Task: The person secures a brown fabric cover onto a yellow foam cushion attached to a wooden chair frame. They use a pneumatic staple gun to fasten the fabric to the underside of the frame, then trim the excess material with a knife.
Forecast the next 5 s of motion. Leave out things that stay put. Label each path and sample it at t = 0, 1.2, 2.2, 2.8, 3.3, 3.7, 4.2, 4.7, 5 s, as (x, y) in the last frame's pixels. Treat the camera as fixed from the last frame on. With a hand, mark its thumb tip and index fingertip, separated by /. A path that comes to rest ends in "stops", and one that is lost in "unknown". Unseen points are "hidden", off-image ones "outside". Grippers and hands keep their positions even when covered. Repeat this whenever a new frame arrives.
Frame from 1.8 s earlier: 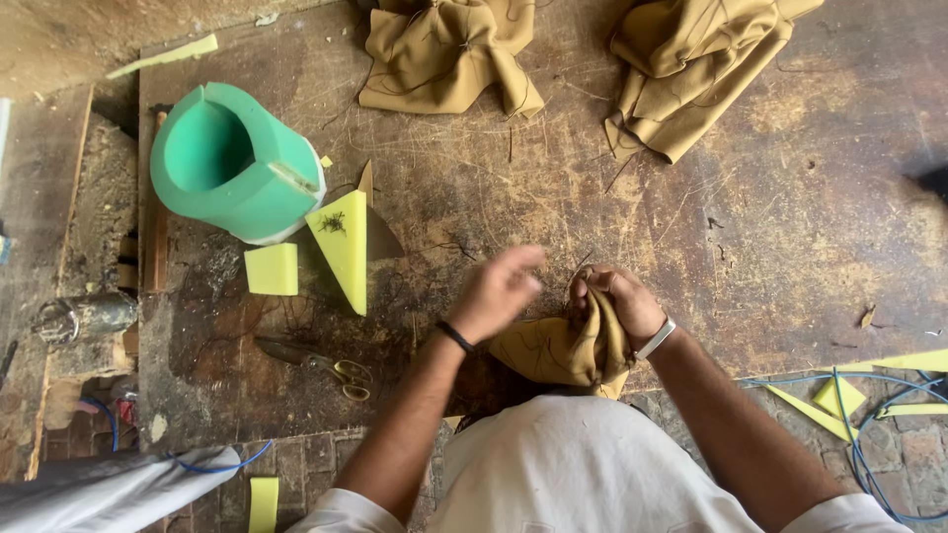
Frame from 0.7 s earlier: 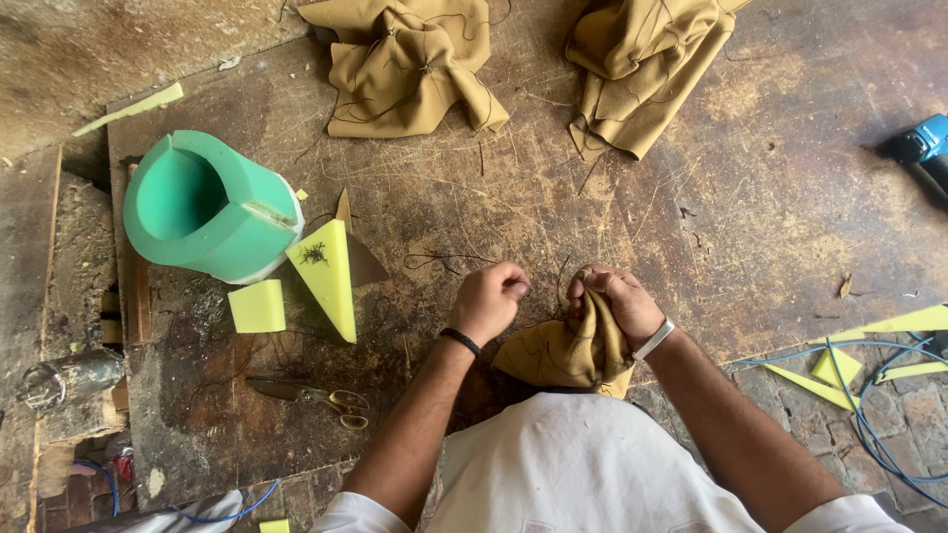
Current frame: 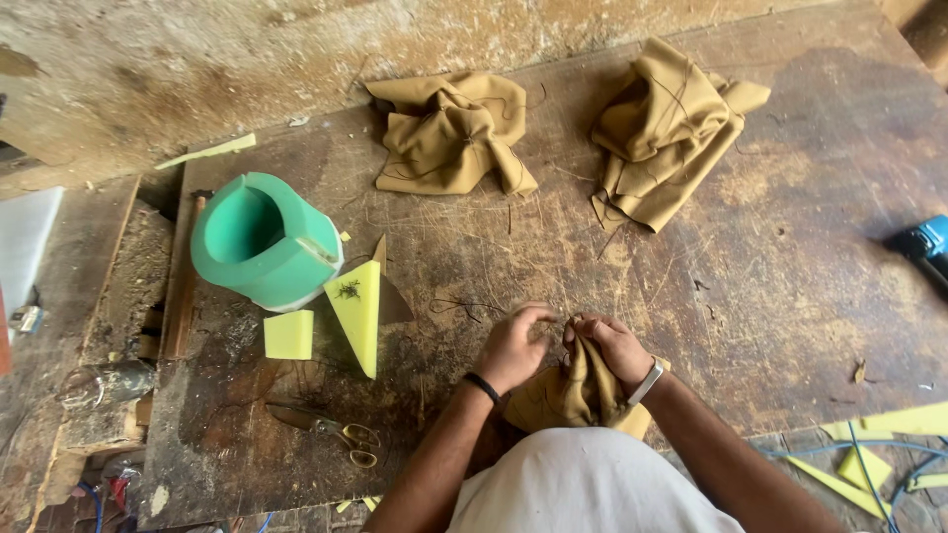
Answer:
brown and tan tufted fabric cover: (578, 391) (547, 412) (670, 360) (758, 281) (657, 315) (648, 310) (668, 346) (667, 356) (646, 334)
left hand: (547, 334)/(556, 319) (514, 337)/(515, 337) (666, 239)/(675, 269) (618, 285)/(618, 287) (631, 269)/(633, 280) (883, 400)/(865, 372) (643, 283)/(646, 260) (643, 275)/(625, 262) (531, 267)/(518, 226)
right hand: (579, 320)/(565, 334) (585, 339)/(568, 350) (654, 275)/(641, 294) (657, 256)/(656, 262) (656, 244)/(645, 236) (639, 250)/(633, 242) (621, 267)/(610, 265) (610, 299)/(610, 287) (634, 261)/(629, 264)

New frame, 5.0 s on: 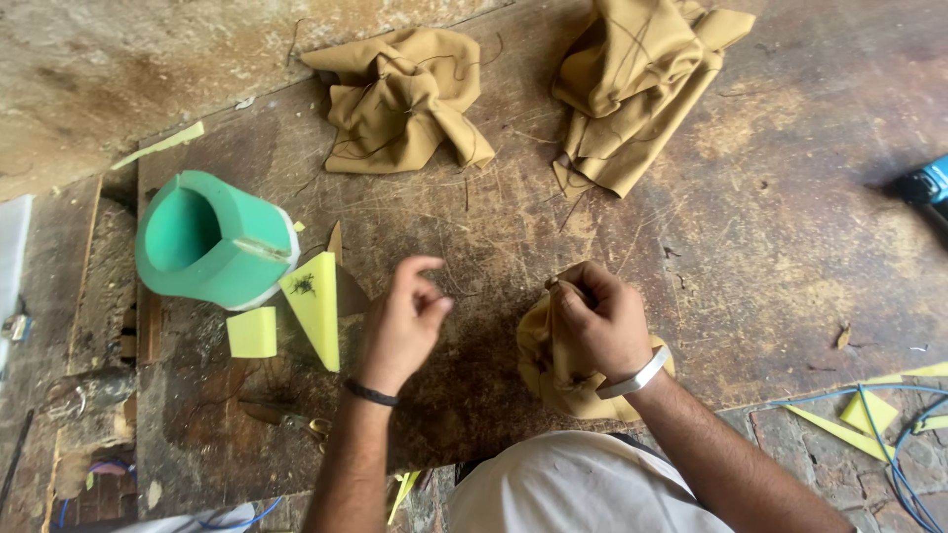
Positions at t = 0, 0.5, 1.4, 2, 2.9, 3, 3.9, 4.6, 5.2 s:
brown and tan tufted fabric cover: (570, 367) (574, 364) (579, 381) (557, 317) (570, 346) (572, 349) (559, 351) (554, 348) (558, 338)
left hand: (453, 296)/(440, 252) (479, 288)/(480, 320) (480, 247)/(491, 277) (467, 228)/(480, 255) (458, 264)/(483, 294) (485, 273)/(503, 305) (515, 287)/(527, 296) (564, 313)/(563, 308) (536, 286)/(544, 272)
right hand: (561, 289)/(559, 288) (573, 279)/(573, 276) (555, 285)/(557, 283) (619, 362)/(617, 386) (646, 243)/(644, 283) (637, 223)/(630, 240) (613, 228)/(600, 237) (587, 312)/(585, 329) (582, 284)/(569, 288)

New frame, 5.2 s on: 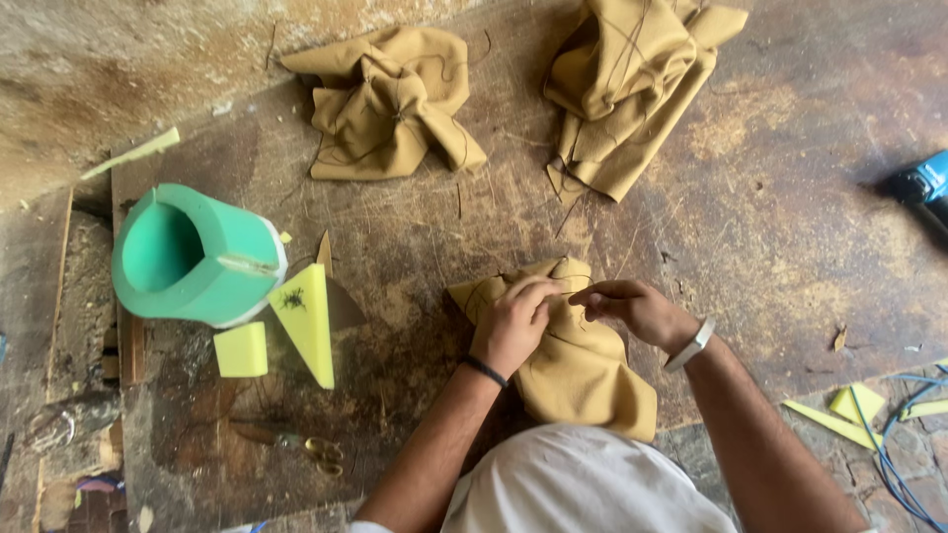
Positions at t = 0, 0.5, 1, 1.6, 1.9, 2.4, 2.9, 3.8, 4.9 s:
brown and tan tufted fabric cover: (575, 358) (581, 348) (589, 347) (582, 356) (593, 343) (596, 348) (513, 388) (298, 141) hidden
left hand: (547, 303)/(555, 289) (516, 258)/(528, 279) (499, 270)/(518, 275) (562, 297)/(577, 300) (525, 289)/(524, 301) (502, 257)/(515, 274) (494, 320)/(490, 316) (500, 371)/(514, 359) outside
right hand: (594, 297)/(578, 300) (640, 240)/(631, 235) (673, 240)/(657, 253) (611, 292)/(599, 311) (664, 232)/(653, 242) (650, 214)/(642, 224) (541, 325)/(516, 323) (556, 501)/(551, 488) outside

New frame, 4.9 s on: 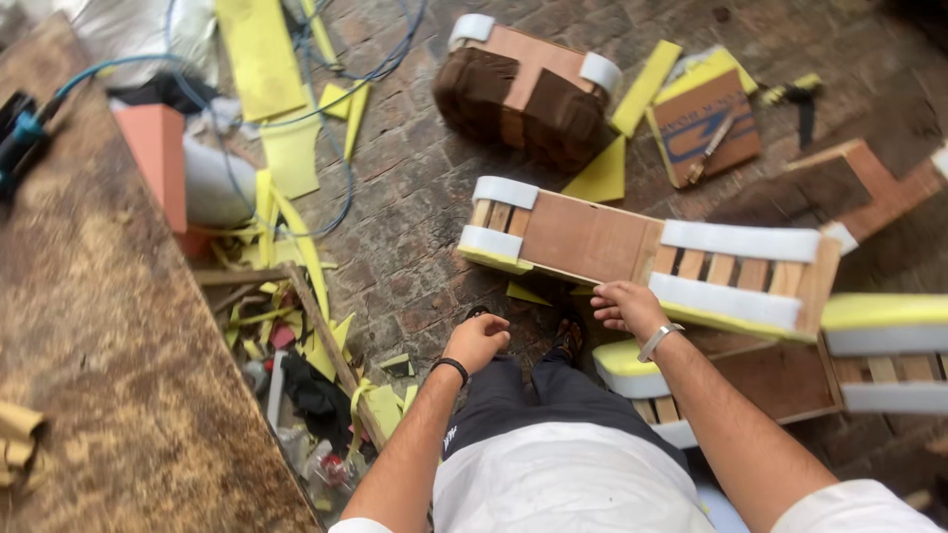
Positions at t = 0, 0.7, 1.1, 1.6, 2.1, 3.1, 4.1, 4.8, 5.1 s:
wooden chair frame with yellow foam: (644, 255) (644, 255) (644, 255) (549, 244) (526, 233) (468, 186) (341, 295) (180, 292) (205, 276)
left hand: (505, 339)/(504, 328) (427, 286)/(432, 281) (434, 304)/(440, 299) (455, 324)/(458, 321) (469, 316)/(475, 306) (284, 174)/(266, 150) (275, 522)/(296, 507) outside outside
right hand: (604, 292)/(597, 295) (531, 317)/(525, 321) (546, 336)/(542, 339) (680, 280)/(729, 274) (630, 250)/(665, 260) (540, 216)/(581, 210) (173, 94)/(185, 113) outside outside

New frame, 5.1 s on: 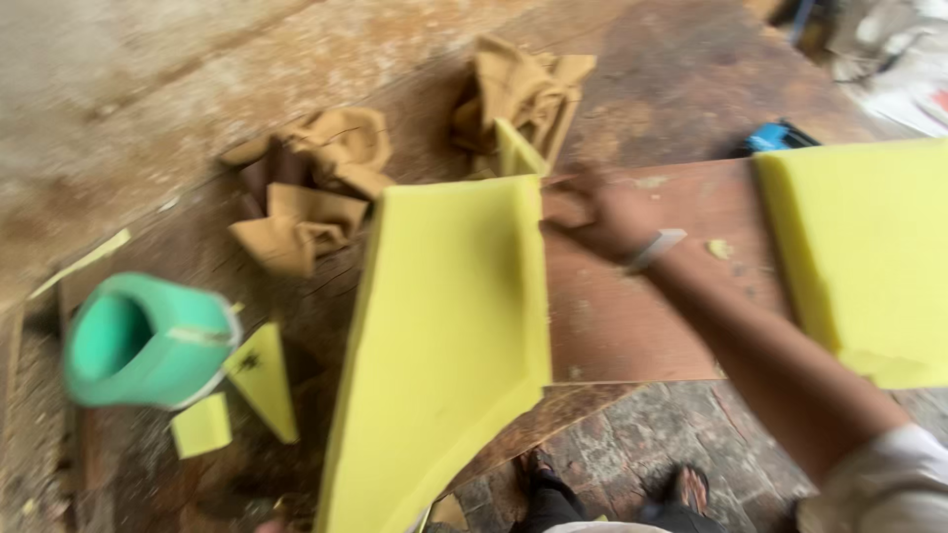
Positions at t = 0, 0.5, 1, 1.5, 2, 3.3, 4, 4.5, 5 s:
brown and tan tufted fabric cover: (293, 215) (293, 215) (293, 215) (293, 215) (293, 215) (293, 215) (293, 215) (188, 142) (416, 126)
wooden chair frame with yellow foam: (644, 289) (576, 275) (592, 270) (566, 243) (566, 196) (455, 216) (479, 206) (522, 190) (582, 227)
left hand: (224, 469)/(200, 474) (534, 366)/(469, 324) (523, 349)/(485, 300) (465, 297)/(462, 265) (485, 281)/(471, 245) (428, 331)/(421, 332) (291, 263)/(287, 259) (172, 156)/(184, 156) (479, 206)/(490, 198)
right hand: (557, 231)/(561, 195) (844, 203)/(868, 150) (879, 210)/(895, 162) (853, 226)/(880, 199) (638, 233)/(654, 164) (308, 190)/(269, 140) (330, 224)/(285, 182) (325, 311)/(285, 275) (403, 143)/(408, 126)

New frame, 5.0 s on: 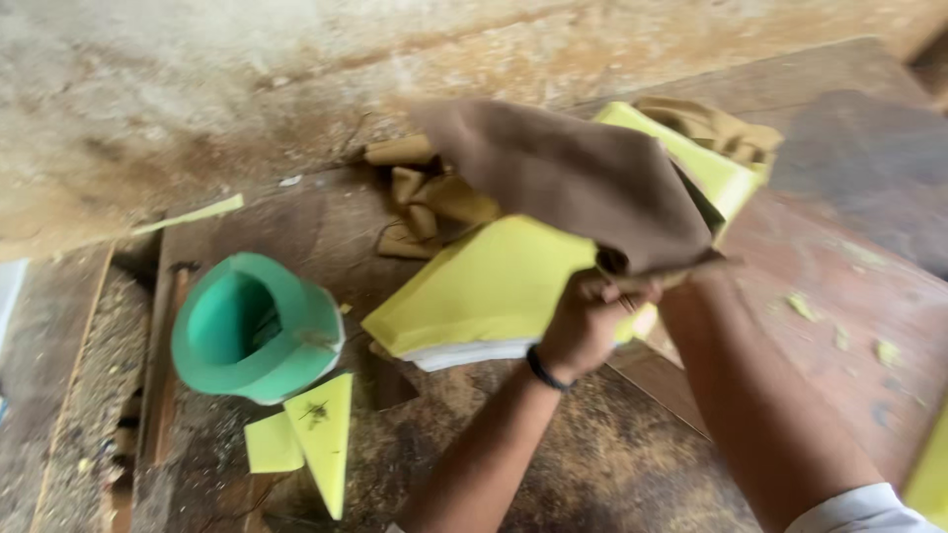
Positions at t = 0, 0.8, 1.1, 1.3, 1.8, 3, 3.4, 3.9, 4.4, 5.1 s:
brown and tan tufted fabric cover: (585, 185) outside outside outside outside outside outside outside outside outside
left hand: (651, 294)/(662, 285) outside outside outside outside outside outside outside outside outside
right hand: (574, 203)/(576, 183) outside outside outside outside outside outside outside outside outside

